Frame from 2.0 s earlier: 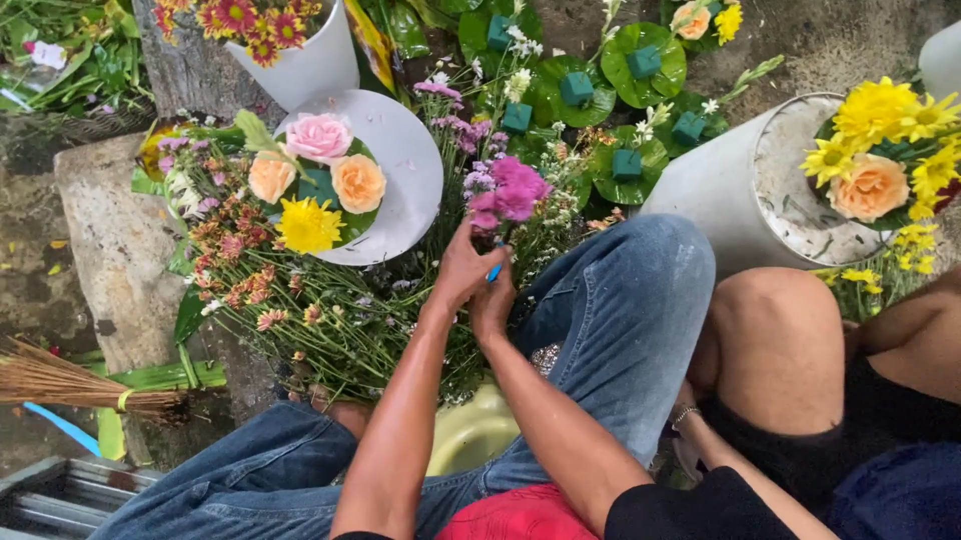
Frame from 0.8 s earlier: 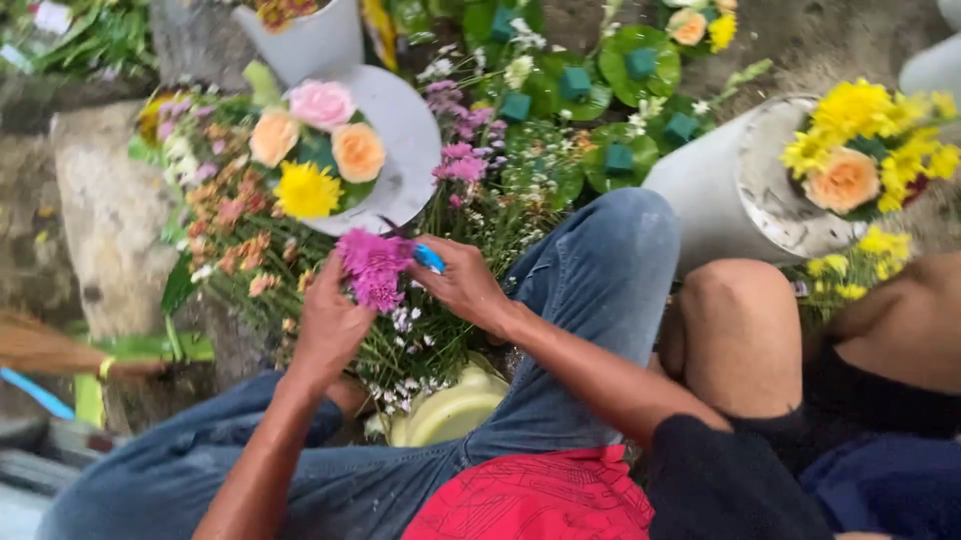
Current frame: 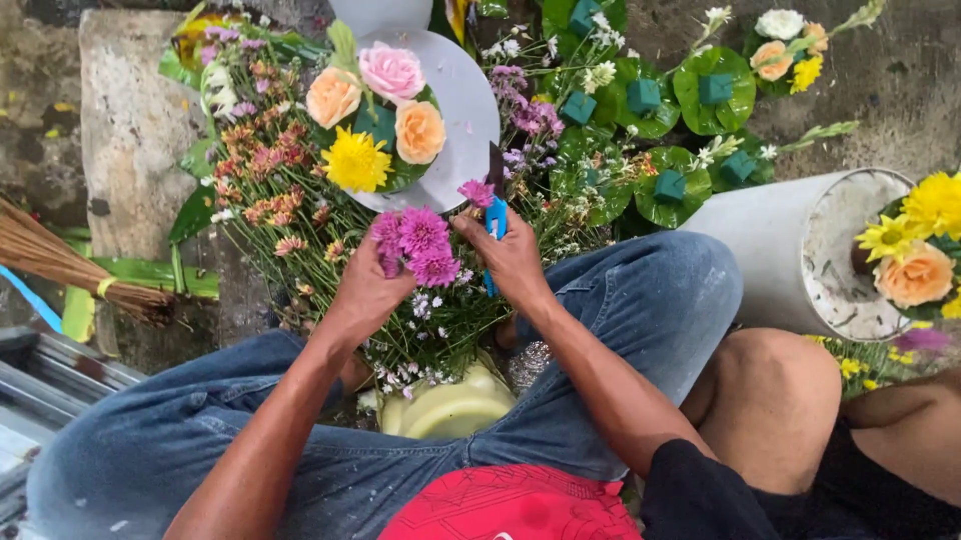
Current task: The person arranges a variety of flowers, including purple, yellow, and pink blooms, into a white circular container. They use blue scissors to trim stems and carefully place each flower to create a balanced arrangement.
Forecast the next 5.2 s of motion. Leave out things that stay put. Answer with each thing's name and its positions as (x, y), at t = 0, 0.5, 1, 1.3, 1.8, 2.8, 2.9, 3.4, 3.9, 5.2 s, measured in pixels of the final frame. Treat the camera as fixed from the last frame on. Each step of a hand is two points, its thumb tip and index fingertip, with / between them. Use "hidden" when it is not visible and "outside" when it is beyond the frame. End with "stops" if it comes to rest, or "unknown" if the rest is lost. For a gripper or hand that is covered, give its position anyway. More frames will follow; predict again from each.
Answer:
blue utility knife: (495, 220) (454, 243) (433, 254) (429, 254) (427, 254) (441, 261) (435, 252) (509, 260) (471, 255) (496, 253)
bunch of purple chrysanthemums: (416, 245) (341, 205) (330, 199) (341, 207) (345, 212) (329, 206) (334, 206) (340, 222) (355, 218) (286, 168)
single purple chrysanthemum: (478, 192) hidden hidden hidden hidden hidden hidden (417, 225) (461, 191) (438, 185)
left hand: (425, 282)/(416, 233) (377, 221)/(365, 218) (359, 214)/(349, 202) (367, 223)/(355, 198) (369, 228)/(353, 203) (371, 216)/(354, 210) (373, 222)/(362, 214) (384, 226)/(377, 208) (400, 231)/(391, 216) (345, 158)/(330, 175)
right hand: (458, 224)/(466, 224) (447, 255)/(440, 238) (421, 264)/(416, 244) (420, 264)/(414, 246) (423, 267)/(419, 250) (429, 280)/(431, 253) (418, 278)/(425, 242) (427, 236)/(421, 231) (442, 214)/(443, 208) (423, 181)/(430, 178)

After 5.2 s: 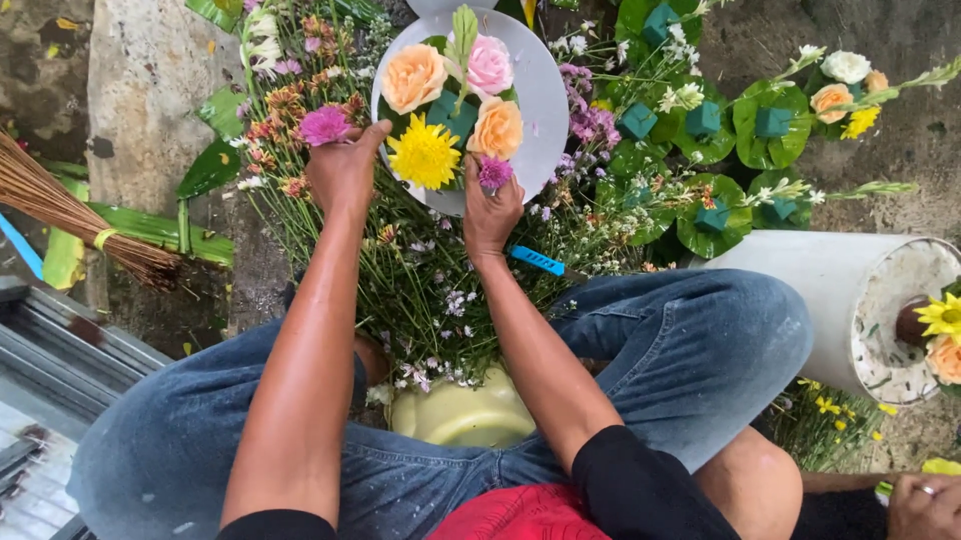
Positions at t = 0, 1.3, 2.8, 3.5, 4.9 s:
blue utility knife: (535, 260) (535, 260) (535, 260) (535, 260) (533, 239)
bunch of purple chrysanthemums: (326, 127) (361, 99) (363, 105) (372, 114) (372, 148)
single purple chrysanthemum: (494, 172) (490, 170) (478, 168) (475, 140) (475, 140)
rose and yellow chrysanthemum arrangement on a leaf base: (452, 112) (455, 100) (459, 114) (458, 91) (458, 91)
left hand: (393, 127)/(370, 142) (421, 123)/(392, 129) (429, 126)/(395, 134) (400, 147)/(396, 143) (394, 189)/(397, 168)
right hand: (468, 163)/(476, 161) (470, 157)/(481, 159) (464, 163)/(478, 174) (433, 221)/(448, 196) (551, 238)/(552, 238)

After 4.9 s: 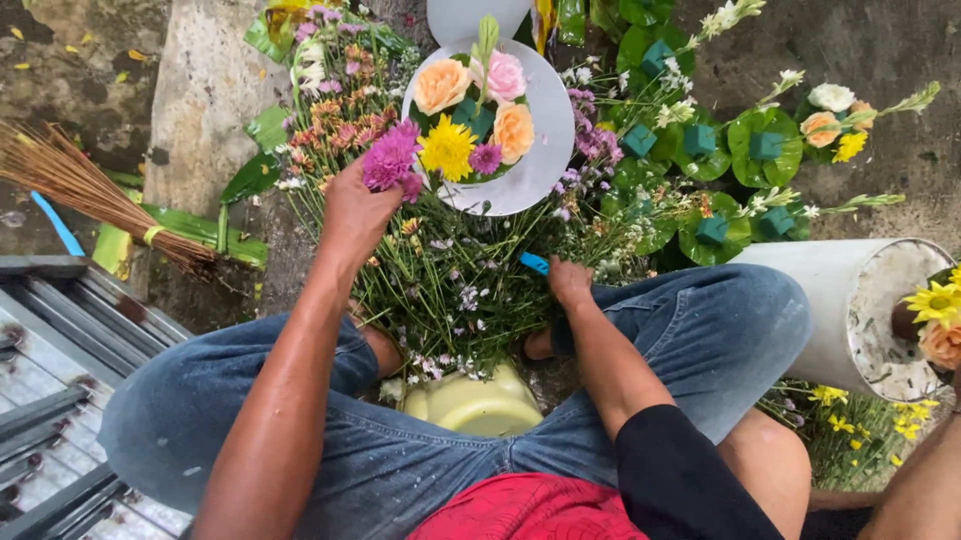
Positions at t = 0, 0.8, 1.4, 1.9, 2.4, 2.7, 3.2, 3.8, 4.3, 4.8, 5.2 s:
blue utility knife: (536, 264) (480, 282) (546, 285) (483, 280) (467, 258) (458, 259) (530, 277) (467, 244) (465, 244) (502, 268) (492, 229)
bunch of purple chrysanthemums: (392, 159) (401, 163) (406, 167) (404, 171) (415, 176) (416, 180) (408, 168) (404, 175) (407, 177) (406, 169) (440, 199)
left hand: (408, 194)/(412, 177) (416, 178)/(407, 199) (438, 181)/(418, 206) (434, 183)/(421, 202) (446, 190)/(442, 190) (423, 192)/(427, 185) (428, 184)/(425, 173) (438, 188)/(425, 164) (428, 180)/(427, 165) (444, 176)/(433, 166) (458, 206)/(457, 187)
right hand: (554, 264)/(555, 265) (506, 286)/(512, 258) (540, 320)/(538, 239) (474, 293)/(485, 263) (461, 272)/(463, 238) (459, 276)/(459, 246) (522, 294)/(524, 268) (463, 255)/(460, 226) (463, 257)/(459, 232) (488, 274)/(491, 262) (463, 234)/(468, 225)

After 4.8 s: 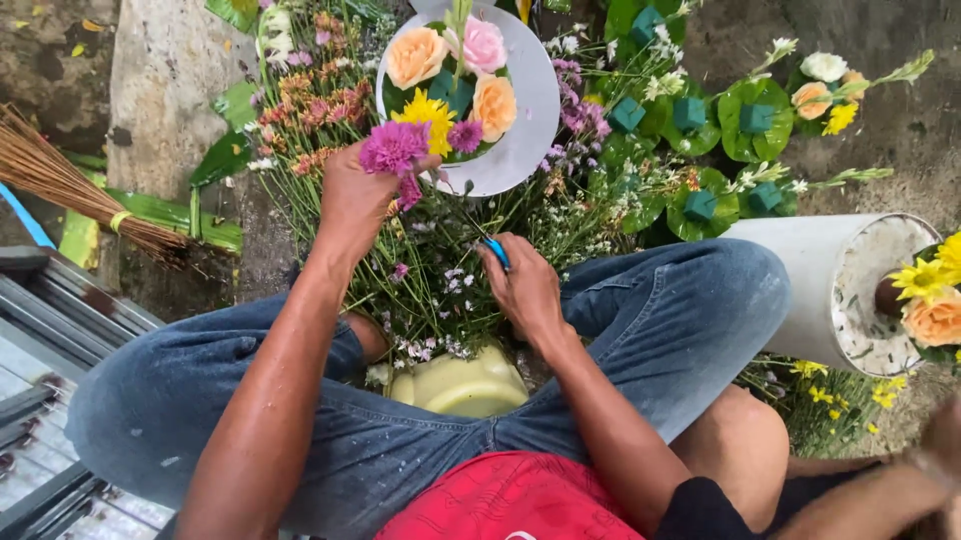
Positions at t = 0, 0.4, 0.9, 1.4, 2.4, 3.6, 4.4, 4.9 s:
blue utility knife: (497, 252) (487, 213) (504, 215) (481, 216) (481, 241) (501, 266) (500, 261) (500, 257)
bunch of purple chrysanthemums: (395, 152) (431, 182) (431, 160) (420, 160) (414, 163) (434, 172) (439, 176) (424, 177)
left hand: (436, 159)/(424, 148) (451, 190)/(449, 169) (444, 185)/(431, 168) (439, 185)/(432, 166) (432, 185)/(427, 170) (449, 197)/(449, 180) (451, 196)/(451, 181) (443, 204)/(436, 200)
right hand: (482, 258)/(486, 246) (456, 219)/(461, 209) (476, 211)/(481, 205) (437, 221)/(453, 209) (468, 249)/(474, 232) (485, 220)/(483, 213) (466, 246)/(459, 220) (461, 259)/(471, 226)

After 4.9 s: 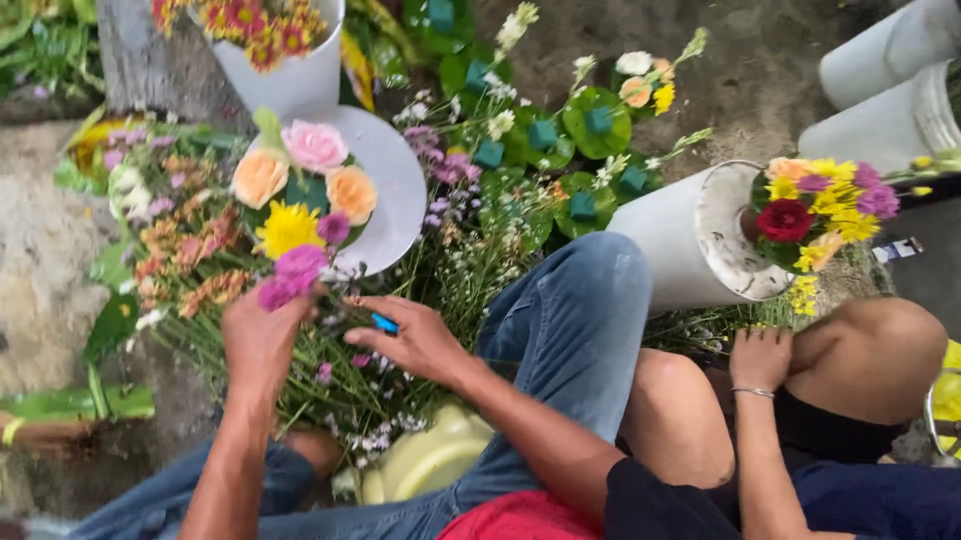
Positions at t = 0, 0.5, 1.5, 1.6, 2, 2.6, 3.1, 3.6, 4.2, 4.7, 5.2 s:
blue utility knife: (384, 322) (432, 264) (379, 282) (377, 283) (359, 284) (331, 285) stops
bunch of purple chrysanthemums: (293, 276) (272, 285) (317, 327) (318, 328) (314, 334) (291, 310) (301, 310) (238, 311) (184, 270) stops
single purple chrysanthemum: (333, 228) (333, 228) (333, 228) (333, 228) (333, 228) (333, 228) (333, 228) (333, 228) (254, 276) stops
single purple chrysanthemum: hidden hidden hidden hidden hidden hidden hidden (347, 186) (363, 243) (327, 237) (322, 234)
rose and yellow chrysanthemum arrangement on a leaf base: (305, 191) (305, 191) (305, 191) (305, 191) (305, 191) (305, 191) (305, 191) (305, 191) (267, 232) (260, 228) (256, 226)
left hand: (319, 293)/(313, 292) (294, 284)/(288, 276) (332, 307)/(338, 304) (332, 307)/(339, 302) (331, 311)/(339, 305) (295, 290)/(299, 293) (298, 289)/(306, 298) (258, 299)/(264, 307) (210, 270)/(210, 274) (215, 268)/(214, 274) (218, 268)/(220, 264)
right hand: (349, 338)/(352, 304) (410, 280)/(409, 268) (353, 295)/(342, 269) (356, 295)/(342, 271) (392, 199)/(398, 194) (374, 230)/(378, 203) (319, 309)/(314, 300) (348, 193)/(348, 192) (354, 251)/(366, 247) (325, 244)/(335, 235) (325, 244)/(331, 236)

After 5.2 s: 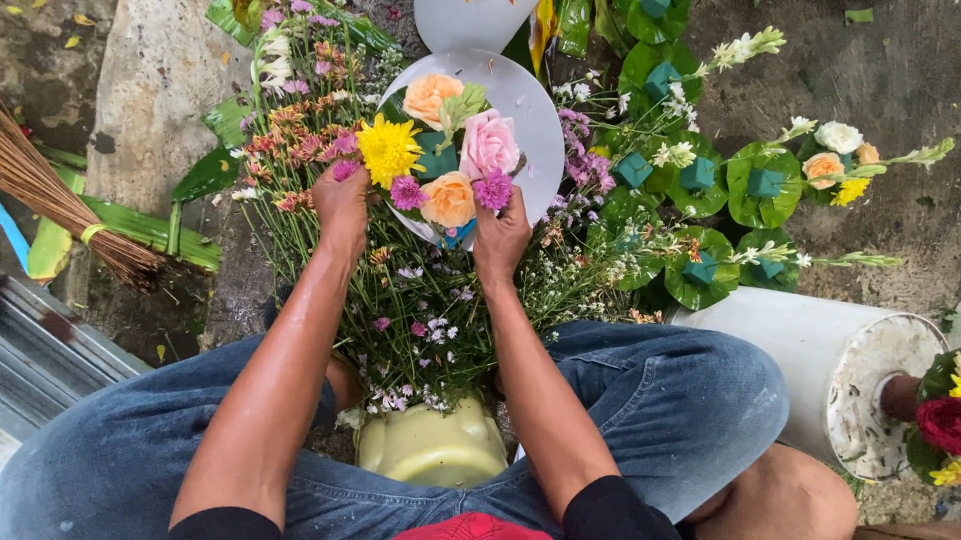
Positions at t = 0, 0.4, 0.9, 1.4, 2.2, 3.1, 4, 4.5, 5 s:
bunch of purple chrysanthemums: (344, 156) (344, 155) (345, 157) (348, 161) (339, 178) (397, 278) (442, 260) (427, 277) (404, 260)
single purple chrysanthemum: (493, 189) (489, 181) (490, 185) (489, 183) (485, 228) stops
single purple chrysanthemum: hidden hidden hidden hidden hidden hidden hidden (490, 268) (475, 250)
rose and yellow chrysanthemum arrangement on a leaf base: (437, 153) (438, 151) (441, 152) (447, 152) (458, 199) stops
left hand: (370, 171)/(373, 168) (368, 175)/(372, 171) (374, 173)/(375, 167) (378, 175)/(378, 168) (364, 188)/(356, 180) (449, 297)/(436, 246) (455, 300)/(466, 274) (447, 295)/(466, 291) (434, 268)/(460, 274)
right hand: (477, 192)/(486, 187) (469, 187)/(478, 176) (474, 188)/(478, 179) (476, 188)/(473, 182) (493, 217)/(494, 210) (415, 311)/(419, 306) (464, 314)/(454, 304) (477, 307)/(466, 283) (455, 281)/(461, 257)

